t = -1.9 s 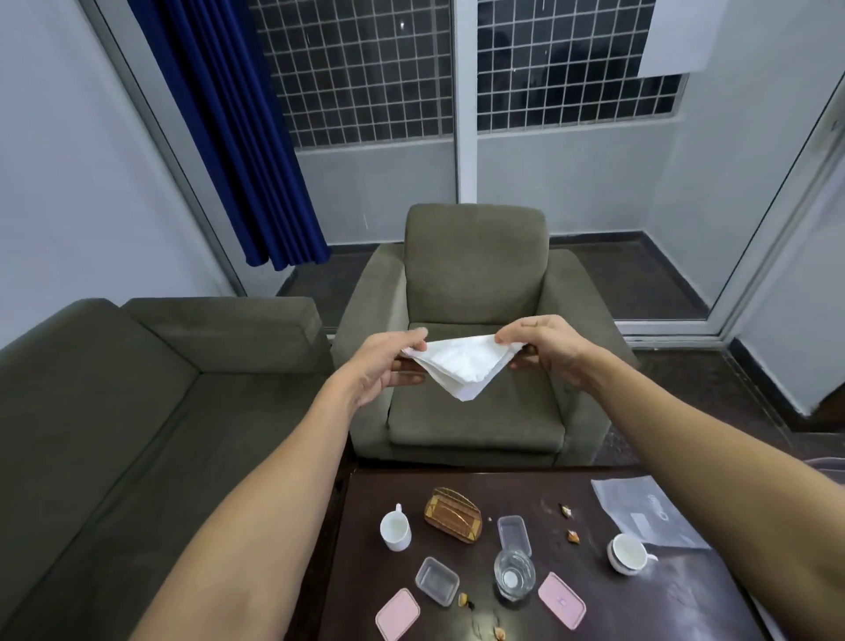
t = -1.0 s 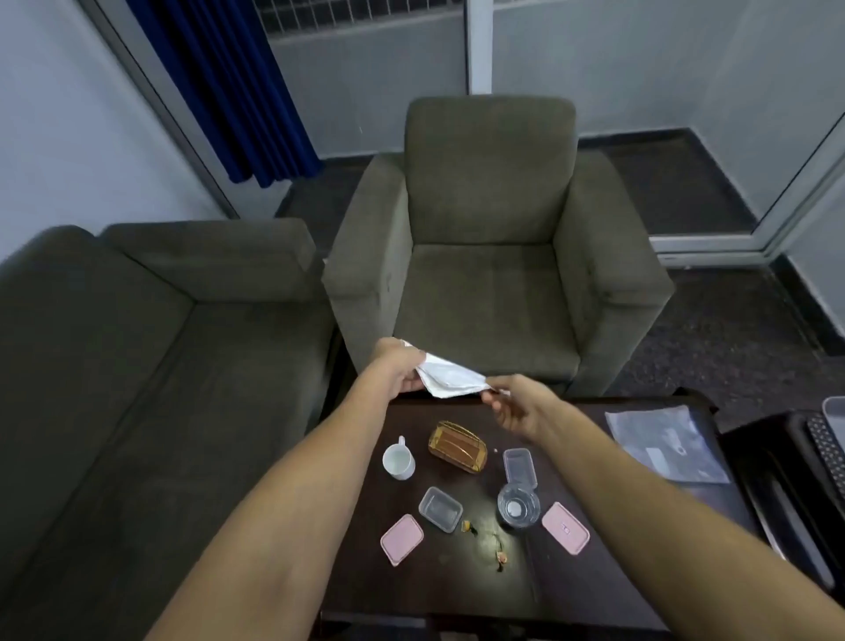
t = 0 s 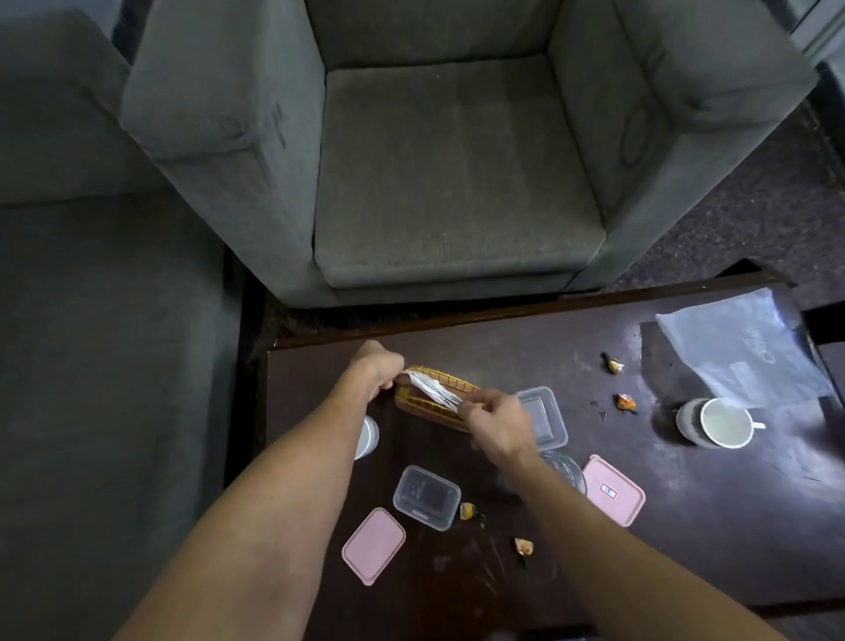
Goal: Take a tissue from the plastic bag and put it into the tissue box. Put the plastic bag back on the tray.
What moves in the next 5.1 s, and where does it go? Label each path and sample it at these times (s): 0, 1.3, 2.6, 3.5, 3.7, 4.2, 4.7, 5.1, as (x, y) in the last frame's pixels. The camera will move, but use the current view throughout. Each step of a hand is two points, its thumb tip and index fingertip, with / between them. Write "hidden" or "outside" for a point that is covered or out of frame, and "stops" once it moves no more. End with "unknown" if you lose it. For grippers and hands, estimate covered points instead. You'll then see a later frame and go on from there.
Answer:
clear zip bag with blue seal: (742, 349) (742, 349) (742, 349) (776, 330) (823, 293) hidden hidden hidden
left hand: (393, 370)/(398, 377) (388, 347)/(390, 349) (637, 323)/(634, 325) (704, 335)/(673, 329) (766, 248)/(683, 217) unknown
right hand: (463, 403)/(460, 400) (464, 385)/(465, 379) (665, 365)/(656, 363) (823, 357)/(832, 364) outside outside unknown

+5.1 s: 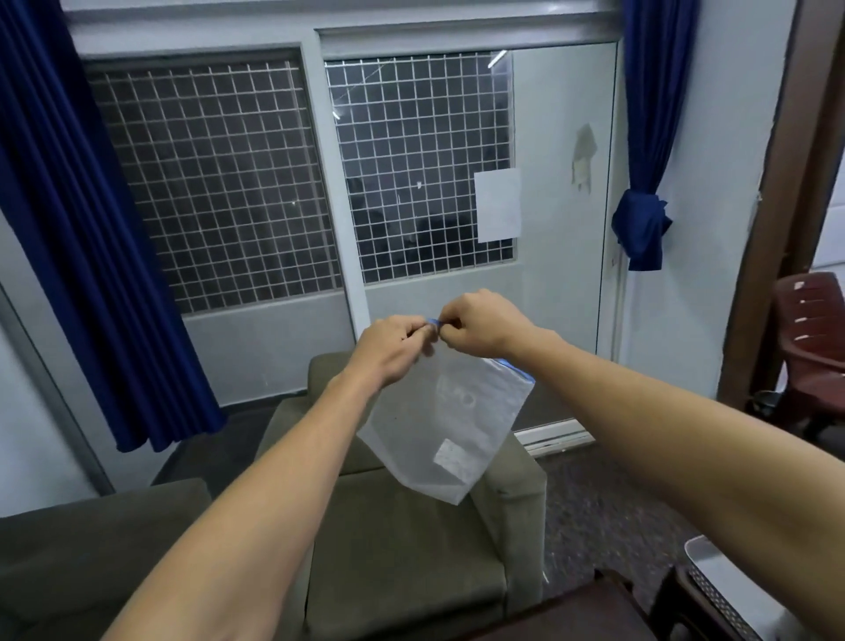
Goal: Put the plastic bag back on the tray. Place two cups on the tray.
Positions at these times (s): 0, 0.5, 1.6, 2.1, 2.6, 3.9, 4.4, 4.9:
clear zip bag with blue seal: (445, 420) (471, 399) (744, 517) (730, 532) (729, 522) (724, 567) stops
left hand: (432, 324)/(438, 346) (435, 331)/(442, 350) (705, 508)/(716, 518) (689, 511)/(700, 519) (690, 511)/(701, 520) unknown
right hand: (448, 328)/(452, 340) (536, 350)/(540, 365) (772, 489)/(765, 491) (745, 502)/(734, 495) (734, 557)/(734, 569) (664, 571)/(677, 576) (459, 627)/(454, 632) outside

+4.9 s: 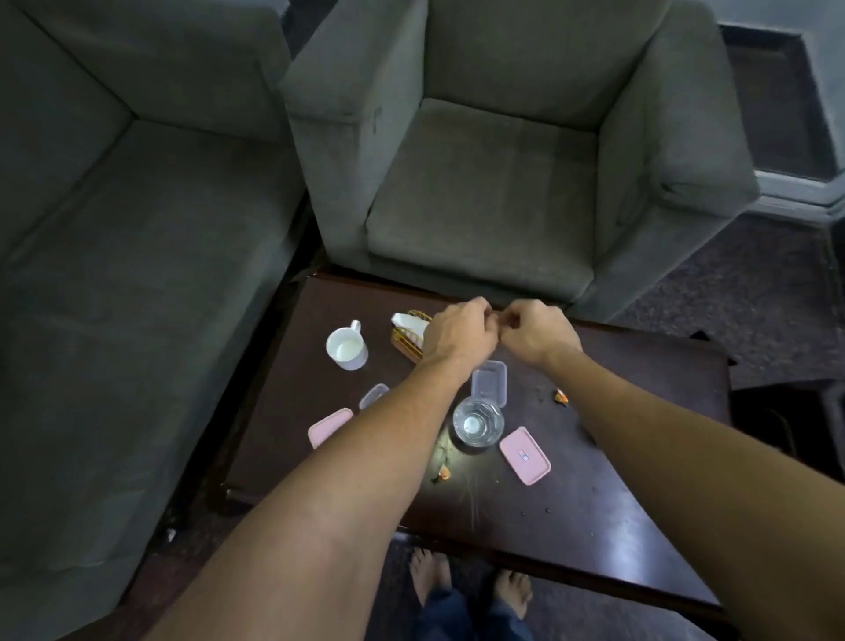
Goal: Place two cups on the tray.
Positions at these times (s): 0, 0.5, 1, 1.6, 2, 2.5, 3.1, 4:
white cup: (624, 424) (622, 428) (617, 428) (569, 371) (550, 360) (593, 342) outside outside
white cup: (347, 348) (347, 348) (347, 348) (350, 343) (352, 340) (460, 267) outside outside
left hand: (492, 315)/(488, 314) (604, 397)/(597, 387) (572, 396)/(570, 393) (382, 333)/(355, 323) (375, 347)/(340, 332) (469, 282)/(453, 259) outside outside
right hand: (502, 328)/(498, 329) (627, 436)/(647, 420) (612, 436)/(634, 421) (554, 374)/(584, 368) (539, 370)/(565, 356) (576, 347)/(605, 336) outside outside

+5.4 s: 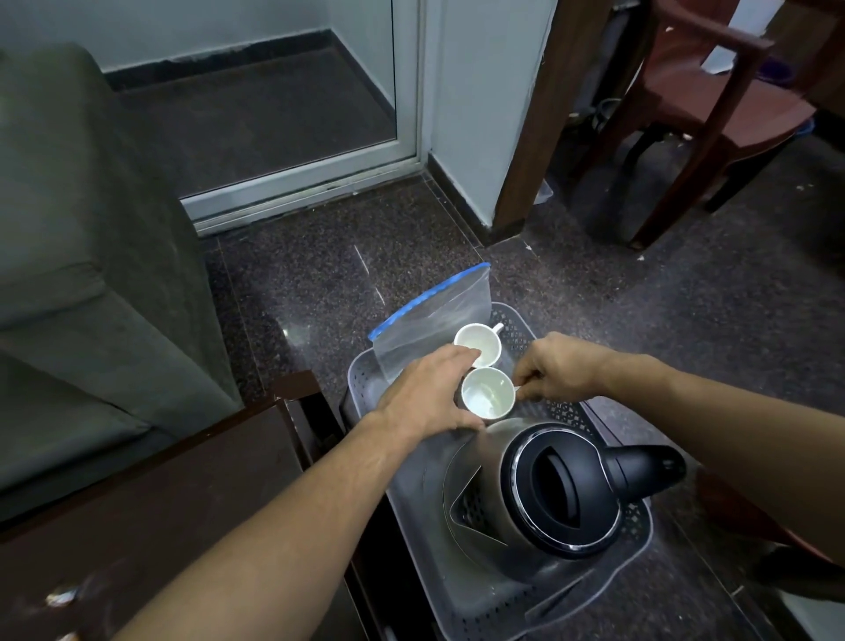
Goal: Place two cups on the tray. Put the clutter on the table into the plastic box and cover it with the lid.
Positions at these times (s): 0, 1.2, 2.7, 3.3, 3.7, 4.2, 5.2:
gold wrapped candy: (61, 596) hidden (32, 616) outside hidden hidden outside
orange wrapped candy: outside outside (94, 624) outside outside stops
left hand: (486, 424)/(478, 349) outside (32, 611)/(40, 582) outside outside outside outside
right hand: (520, 393)/(529, 392) outside outside outside outside outside outside

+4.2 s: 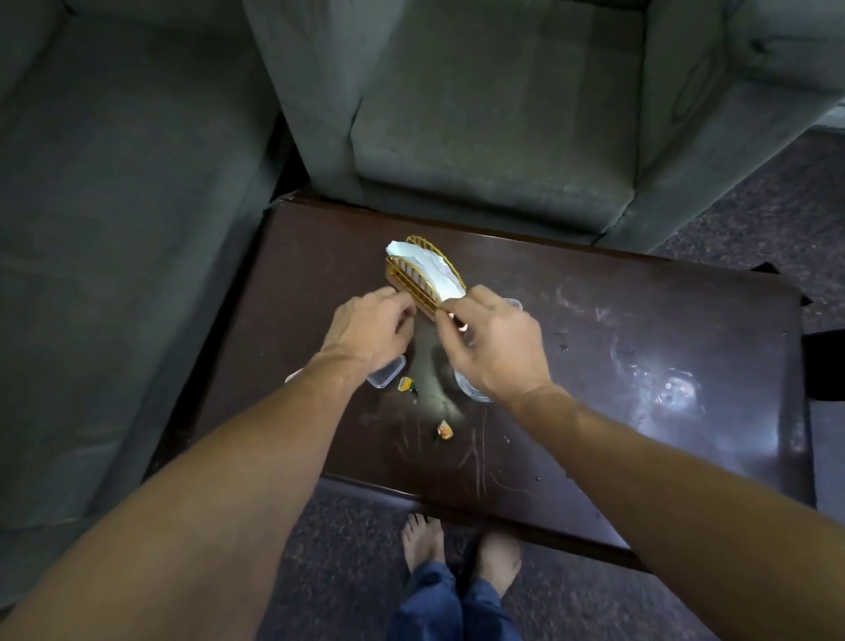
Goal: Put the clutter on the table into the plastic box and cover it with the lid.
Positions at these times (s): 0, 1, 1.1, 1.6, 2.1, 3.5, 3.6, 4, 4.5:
small clear plastic box: (512, 305) (512, 305) (512, 305) (512, 305) (507, 330) (557, 331) (558, 331) stops
pink plastic lid: (293, 375) (313, 342) (321, 333) (447, 320) (570, 308) (564, 324) stops
left hand: (412, 319)/(412, 316) (319, 367)/(297, 322) (332, 358)/(315, 312) (395, 322)/(405, 283) (492, 306)/(504, 287) (548, 301)/(544, 317) (552, 300)/(545, 313) (559, 300)/(540, 289) (418, 290)/(421, 290)
right hand: (444, 312)/(444, 315) (340, 371)/(353, 348) (330, 335)/(346, 336) (394, 300)/(391, 319) (564, 319)/(570, 328) (553, 348)/(581, 324) (553, 349)/(580, 325) (551, 349)/(581, 322) (536, 395)/(535, 409)

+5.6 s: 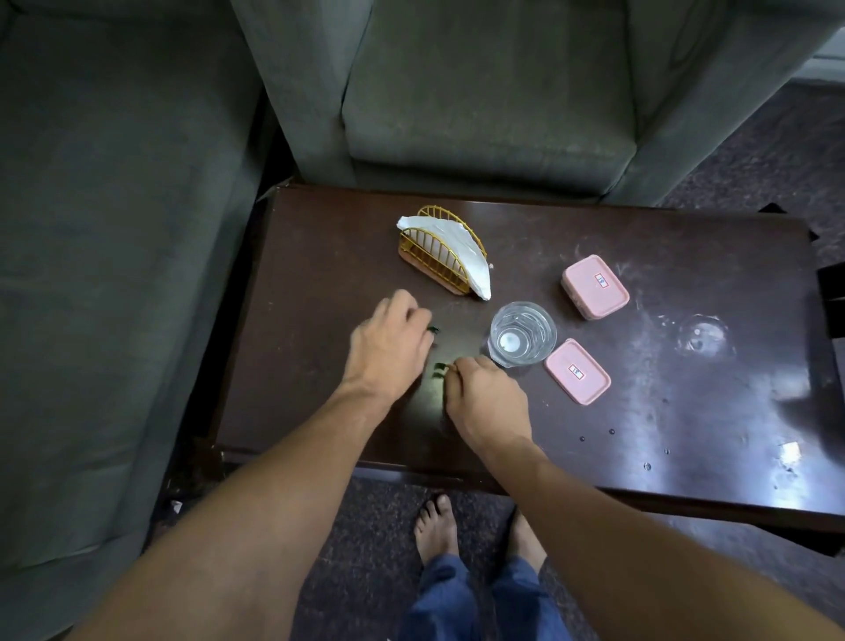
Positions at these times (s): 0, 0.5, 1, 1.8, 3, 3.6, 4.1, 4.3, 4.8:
small clear plastic box: hidden (402, 336) (470, 374) (494, 392) (493, 397) (497, 397) (640, 411) (687, 328) (622, 275)
pink plastic lid: (577, 371) (577, 371) (573, 366) (517, 409) (491, 392) (490, 391) (620, 398) (660, 316) (604, 274)
yellow and green wrapped candy: (430, 330) (399, 347) (461, 384) hidden hidden hidden hidden hidden hidden
yellow and green wrapped candy: (444, 370) (410, 351) (475, 390) hidden hidden hidden hidden hidden hidden
left hand: (429, 332)/(423, 320) (381, 324)/(376, 301) (442, 347)/(444, 338) (469, 374)/(470, 364) (477, 383)/(474, 377) (475, 383)/(479, 380) (615, 373)/(614, 367) (645, 287)/(643, 288) (597, 247)/(601, 253)
right hand: (454, 368)/(459, 378) (437, 361)/(443, 363) (576, 390)/(608, 371) (520, 445)/(540, 408) (498, 426)/(513, 379) (499, 416)/(517, 359) (614, 432)/(639, 384) (659, 346)/(681, 321) (599, 291)/(628, 281)

